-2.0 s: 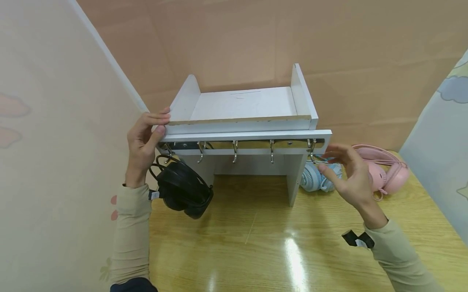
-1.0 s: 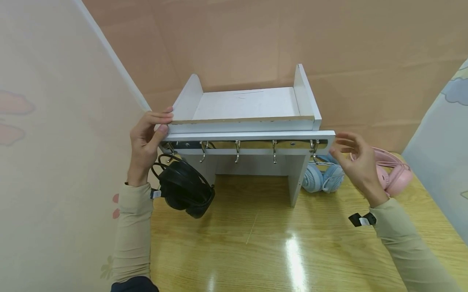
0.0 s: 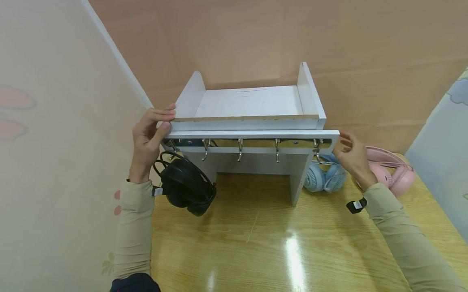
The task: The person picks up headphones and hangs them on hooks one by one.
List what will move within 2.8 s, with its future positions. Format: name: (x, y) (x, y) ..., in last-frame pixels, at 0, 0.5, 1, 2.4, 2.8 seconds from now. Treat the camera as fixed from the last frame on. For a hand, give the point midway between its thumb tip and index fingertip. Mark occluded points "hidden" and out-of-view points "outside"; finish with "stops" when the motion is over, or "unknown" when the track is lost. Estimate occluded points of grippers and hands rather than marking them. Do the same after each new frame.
right hand: (342, 137) (346, 142) (344, 145) (338, 154) (339, 154)

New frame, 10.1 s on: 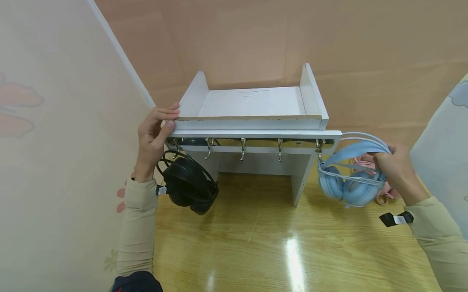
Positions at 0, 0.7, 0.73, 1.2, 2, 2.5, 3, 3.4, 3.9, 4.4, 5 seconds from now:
light blue headphones: (353, 173) (357, 179) (357, 179) (360, 184) (369, 193) (369, 200) (363, 204) (355, 206) (340, 207) (328, 210) (317, 204)
right hand: (383, 158) (390, 164) (390, 164) (394, 168) (405, 179) (402, 186) (396, 189) (390, 189) (373, 189) (364, 192) (353, 190)

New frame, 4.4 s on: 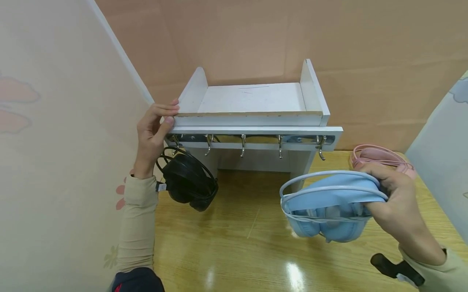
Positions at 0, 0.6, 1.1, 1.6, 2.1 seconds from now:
light blue headphones: (328, 207) (318, 200) (310, 197) (305, 192) (302, 193)
right hand: (364, 189) (354, 187) (342, 183) (331, 177) (326, 179)

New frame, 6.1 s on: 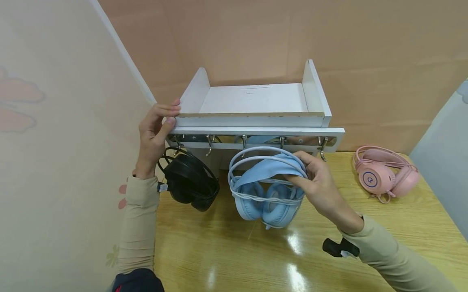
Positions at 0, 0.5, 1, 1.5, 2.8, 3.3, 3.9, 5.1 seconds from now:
light blue headphones: (267, 188) (265, 186) (265, 187) (263, 189) (260, 190) (259, 189) (257, 189) (255, 186)
right hand: (288, 171) (286, 169) (286, 172) (284, 174) (278, 175) (276, 174) (274, 176) (270, 173)

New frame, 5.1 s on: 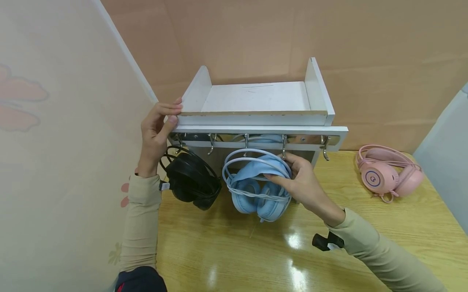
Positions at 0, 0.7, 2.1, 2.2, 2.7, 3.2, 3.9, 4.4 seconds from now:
right hand: (272, 172) (269, 172) (266, 178) (266, 177) (274, 177) (284, 181) (304, 182) (322, 178)

